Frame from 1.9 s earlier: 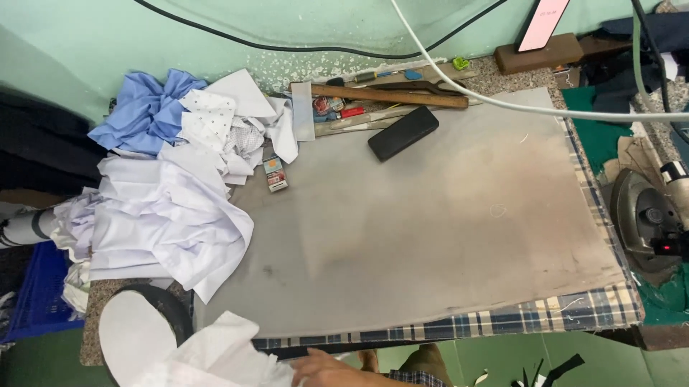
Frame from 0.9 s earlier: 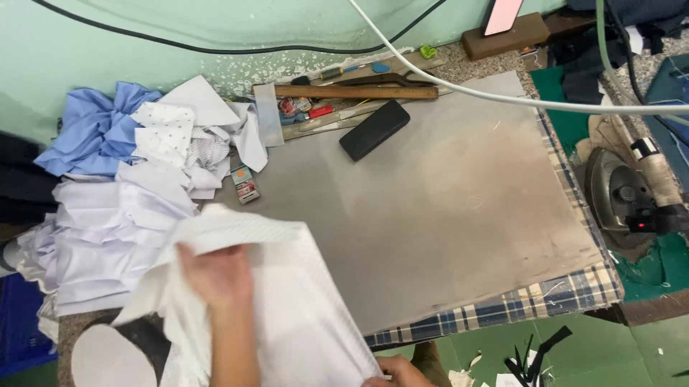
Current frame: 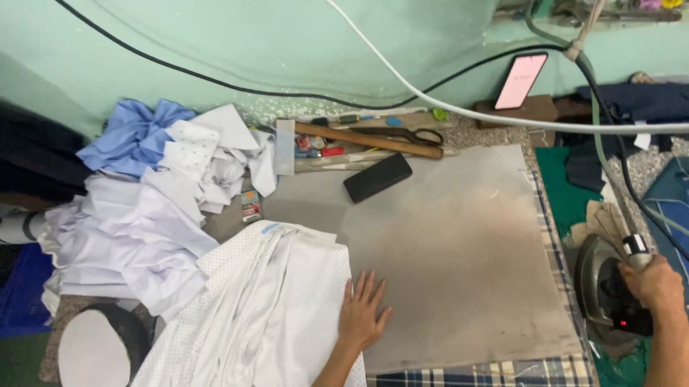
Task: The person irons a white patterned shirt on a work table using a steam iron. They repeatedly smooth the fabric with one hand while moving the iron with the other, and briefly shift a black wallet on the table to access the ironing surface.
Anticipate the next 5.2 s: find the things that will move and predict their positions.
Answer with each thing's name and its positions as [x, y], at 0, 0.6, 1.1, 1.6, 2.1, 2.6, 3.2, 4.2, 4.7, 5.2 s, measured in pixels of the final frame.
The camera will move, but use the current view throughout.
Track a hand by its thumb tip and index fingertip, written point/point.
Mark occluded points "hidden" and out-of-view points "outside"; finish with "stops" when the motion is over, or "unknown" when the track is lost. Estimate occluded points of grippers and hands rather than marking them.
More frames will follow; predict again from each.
steam iron: [614, 285] [449, 310] [409, 259] [421, 277] [433, 278] [433, 278] [433, 278] [419, 230] [421, 238] [441, 342]
small white dotted fabric piece: [191, 147] [191, 147] [191, 147] [191, 147] [191, 147] [191, 147] [251, 233] [179, 144] stops
left hand: [391, 309]/[384, 282] [368, 301]/[359, 274] [366, 325]/[350, 292] [363, 325]/[353, 294] [177, 283]/[170, 266] [151, 234]/[151, 221] [232, 223]/[258, 218] [422, 311]/[402, 277] [491, 380]/[476, 329] [401, 251]/[398, 229]
right hand: [617, 264]/[653, 268] [453, 294]/[459, 288] [419, 246]/[414, 241] [412, 261]/[425, 259] [339, 239]/[347, 220] [191, 169]/[220, 156] [255, 214]/[255, 229] [404, 214]/[420, 209] [401, 214]/[421, 222] [426, 330]/[447, 329]

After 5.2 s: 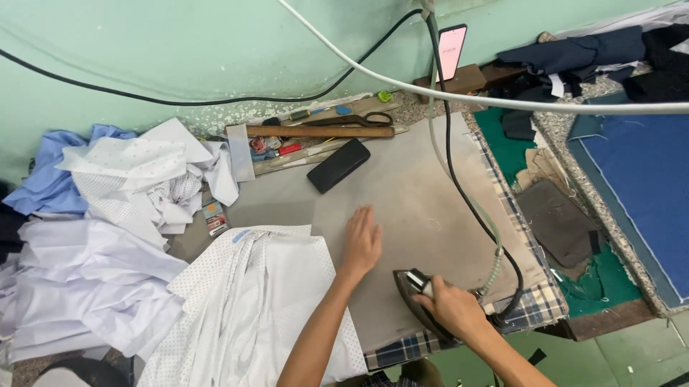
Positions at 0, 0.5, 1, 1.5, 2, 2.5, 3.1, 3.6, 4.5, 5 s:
steam iron: [433, 305] [528, 274] [394, 249] [404, 235] [386, 233] [389, 259] [395, 261] [395, 261] [371, 230] [369, 227]
right hand: [417, 297]/[436, 291] [514, 258]/[538, 259] [373, 232]/[394, 232] [384, 213]/[405, 215] [361, 215]/[381, 214] [364, 242]/[386, 243] [475, 266]/[493, 252] [494, 269]/[512, 257] [355, 213]/[371, 215] [350, 207]/[366, 207]

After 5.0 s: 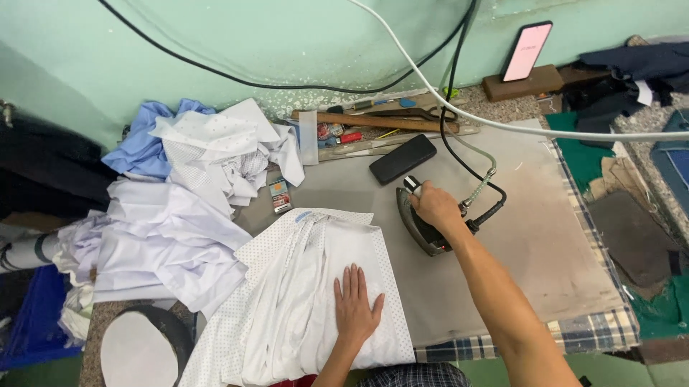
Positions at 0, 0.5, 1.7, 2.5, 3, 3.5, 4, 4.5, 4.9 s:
steam iron: [427, 217] [449, 285] [458, 211] [456, 300] [408, 294] [396, 262] [408, 300] stops
left hand: [383, 294]/[360, 268] [410, 280]/[390, 252] [466, 293]/[439, 268] [367, 281]/[360, 267] [372, 236]/[374, 218] [367, 229]/[375, 216] stops
right hand: [410, 196]/[425, 198] [435, 265]/[451, 266] [445, 194]/[458, 194] [441, 279]/[459, 282] [394, 284]/[409, 281] [388, 255]/[401, 252] [399, 292]/[412, 288] [397, 291]/[410, 287] [390, 284]/[409, 285]

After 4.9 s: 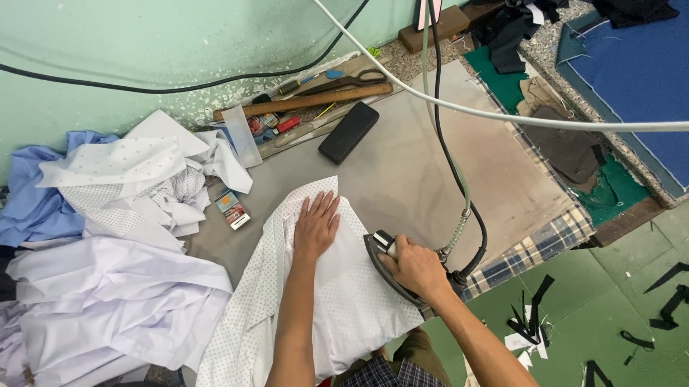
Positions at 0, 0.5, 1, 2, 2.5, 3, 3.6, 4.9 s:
steam iron: [403, 269] [404, 269] [403, 222] [400, 187] [398, 184] [428, 197] [456, 167] [455, 170]
cigarette pack: [233, 210] [233, 210] [233, 210] [188, 132] hidden hidden hidden hidden
left hand: [340, 215]/[340, 198] [340, 215]/[340, 199] [339, 215]/[340, 197] [214, 168]/[182, 138] [400, 229]/[374, 210] [412, 210]/[380, 197] [434, 200]/[405, 189] [434, 230]/[405, 217]
right hand: [382, 260]/[400, 253] [384, 262]/[399, 254] [386, 218]/[397, 210] [383, 181]/[395, 176] [379, 174]/[392, 171] [409, 190]/[421, 183] [441, 156]/[452, 152] [438, 157]/[452, 152]

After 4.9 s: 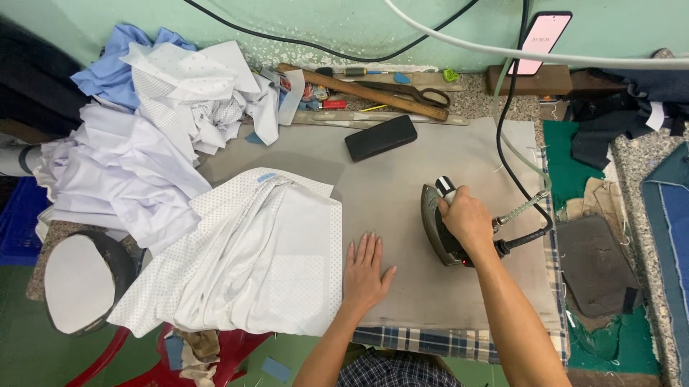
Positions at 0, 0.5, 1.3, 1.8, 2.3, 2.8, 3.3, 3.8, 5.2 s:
steam iron: [450, 224] [445, 222] [385, 279] stops
left hand: [395, 266]/[380, 239] [402, 300]/[393, 268] [325, 262]/[321, 233] stops
right hand: [439, 202]/[458, 205] [438, 198]/[456, 205] [378, 255]/[398, 261] [375, 254]/[396, 254] [379, 254]/[403, 256] stops

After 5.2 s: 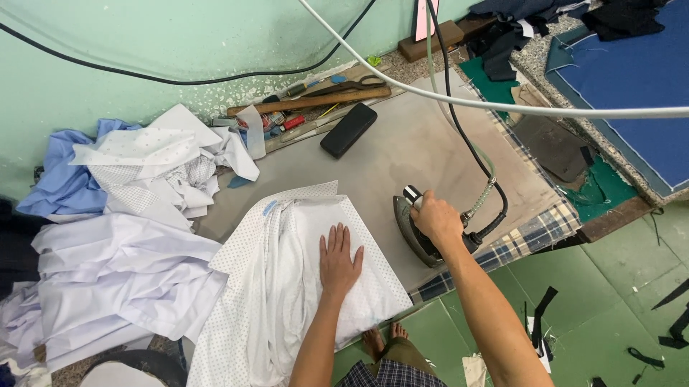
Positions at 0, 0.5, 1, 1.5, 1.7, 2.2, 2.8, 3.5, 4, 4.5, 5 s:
steam iron: [424, 227] [425, 227] [425, 228] [427, 226] [425, 229] [408, 191] [392, 169] [396, 167] stops
left hand: [363, 246]/[347, 229] [363, 246]/[347, 229] [363, 246]/[348, 229] [364, 246]/[347, 229] [363, 246]/[347, 229] [396, 221]/[366, 206] [418, 207]/[387, 201] [445, 221]/[420, 212] [417, 218]/[385, 215] stops
right hand: [407, 211]/[427, 207] [409, 210]/[428, 207] [409, 210]/[427, 208] [410, 211]/[426, 209] [408, 216]/[422, 212] [391, 187]/[398, 179] [375, 169]/[379, 158] [375, 167]/[382, 157] [379, 164]/[385, 155] [373, 167]/[382, 155] [373, 167]/[383, 155]

